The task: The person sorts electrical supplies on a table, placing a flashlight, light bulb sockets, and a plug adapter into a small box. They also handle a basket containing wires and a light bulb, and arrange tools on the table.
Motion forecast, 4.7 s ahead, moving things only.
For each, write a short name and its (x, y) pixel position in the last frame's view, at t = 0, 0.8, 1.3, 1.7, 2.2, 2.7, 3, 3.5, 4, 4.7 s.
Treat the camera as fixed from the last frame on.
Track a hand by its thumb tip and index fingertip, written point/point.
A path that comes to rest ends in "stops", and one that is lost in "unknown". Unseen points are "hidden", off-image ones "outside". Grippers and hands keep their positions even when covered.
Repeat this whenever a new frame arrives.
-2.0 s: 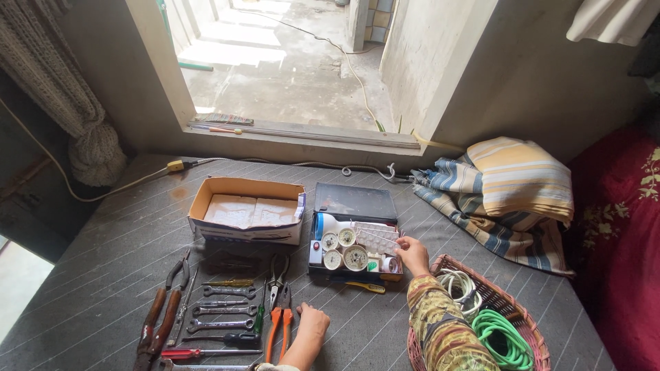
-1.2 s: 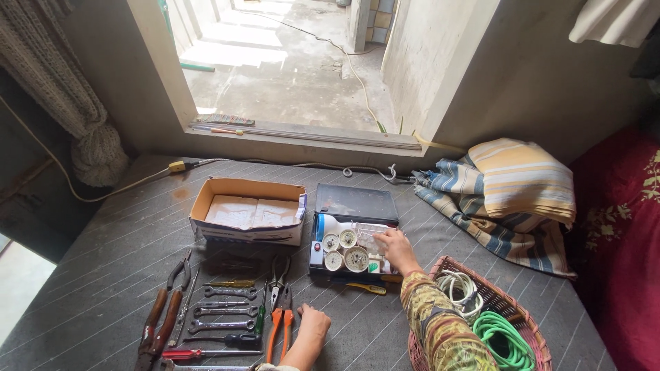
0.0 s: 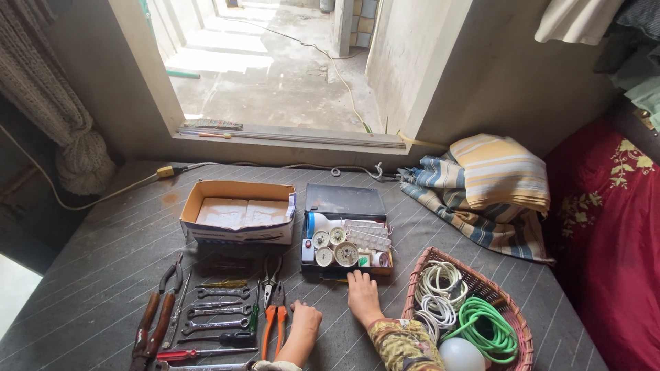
black hinged box: (345, 233) (347, 231) (346, 231) (344, 230) (343, 237) (342, 270) (342, 280) stops
yellow toothbrush: (343, 281) (372, 349) (392, 366) outside outside outside stops
blue toothbrush: hidden (375, 355) hidden hidden hidden outside stops
large cream bulb socket: (346, 255) (346, 255) (346, 255) (346, 255) (346, 255) (346, 255) (346, 255) (346, 255) (339, 329) (339, 328)
left hand: (309, 320)/(307, 319) (308, 266)/(294, 258) (306, 264)/(306, 255) (305, 262)/(304, 254) (303, 274)/(302, 262) (298, 313)/(298, 300) (294, 326)/(293, 311) (294, 323)/(285, 319) (315, 336)/(288, 309) (319, 334)/(295, 309)
right hand: (349, 290)/(348, 275) (384, 368)/(386, 357) outside/(393, 360) (361, 271)/(362, 262) (358, 277)/(360, 274) (358, 323)/(360, 321) (357, 342)/(359, 340) (352, 337)/(355, 332) (349, 320)/(351, 320) (350, 321)/(353, 313)

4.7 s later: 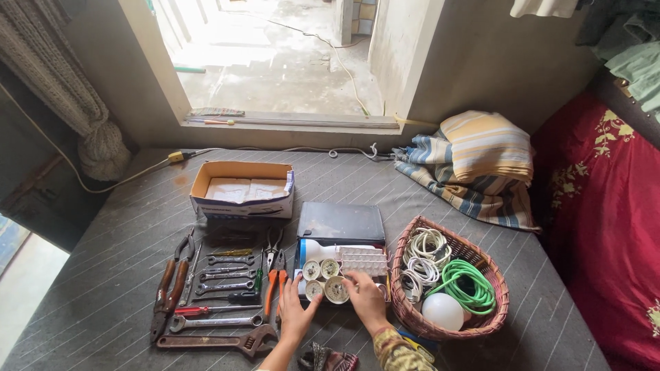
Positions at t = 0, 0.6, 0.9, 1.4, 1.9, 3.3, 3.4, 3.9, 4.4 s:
yellow toothbrush: (421, 351) (396, 334) (368, 333) (330, 239) (347, 247) stops
blue toothbrush: (415, 338) (393, 337) (376, 337) (332, 235) (339, 230) (345, 244) stops
left hand: (320, 296)/(297, 275) (315, 291)/(307, 275) (302, 295)/(296, 281) (287, 298)/(280, 284) (283, 298)/(277, 286) (277, 318)/(271, 304) (282, 320)/(274, 306) (293, 315)/(288, 290) (289, 314)/(290, 297)
right hand: (346, 281)/(349, 275) (404, 353)/(407, 334) (393, 348)/(389, 338) (347, 234)/(345, 232) (350, 235)/(348, 231) (372, 304)/(366, 311) (377, 305)/(370, 314) (374, 295)/(367, 305) (372, 299)/(366, 308)

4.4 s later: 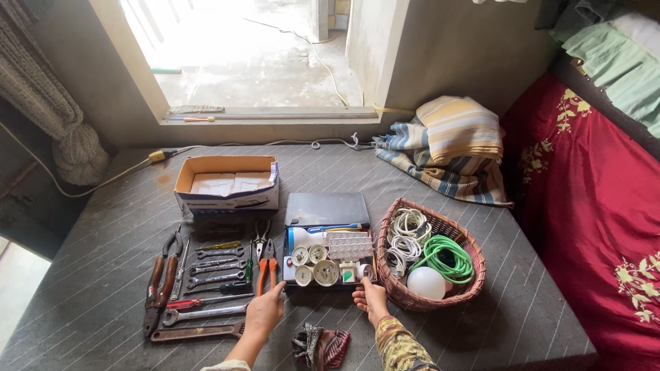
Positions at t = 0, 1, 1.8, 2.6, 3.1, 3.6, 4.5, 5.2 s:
left hand: (283, 297)/(283, 281) (280, 306)/(281, 290) (195, 327)/(190, 290) (195, 326)/(191, 290) (198, 326)/(196, 287) (231, 319)/(236, 267) (223, 324)/(233, 269) (227, 326)/(232, 271)
right hand: (363, 279)/(357, 288) (366, 283)/(359, 292) (250, 314)/(257, 307) (239, 323)/(251, 307) (244, 320)/(256, 306) (242, 314)/(255, 287) (329, 267)/(326, 260) (324, 268)/(321, 257)

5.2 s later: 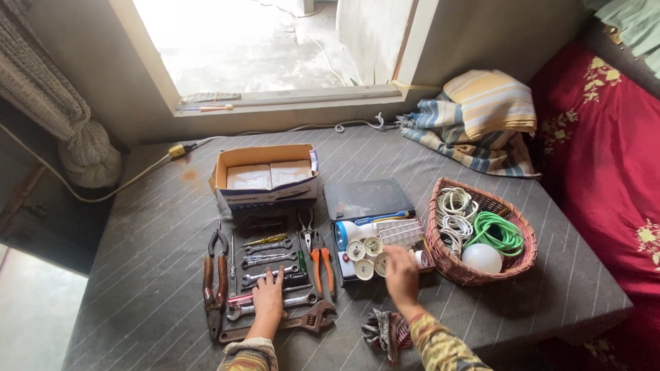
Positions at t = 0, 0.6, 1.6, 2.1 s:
right hand: (387, 257)/(383, 247) (296, 292)/(298, 262) (300, 294)/(302, 266) (298, 294)/(301, 266)

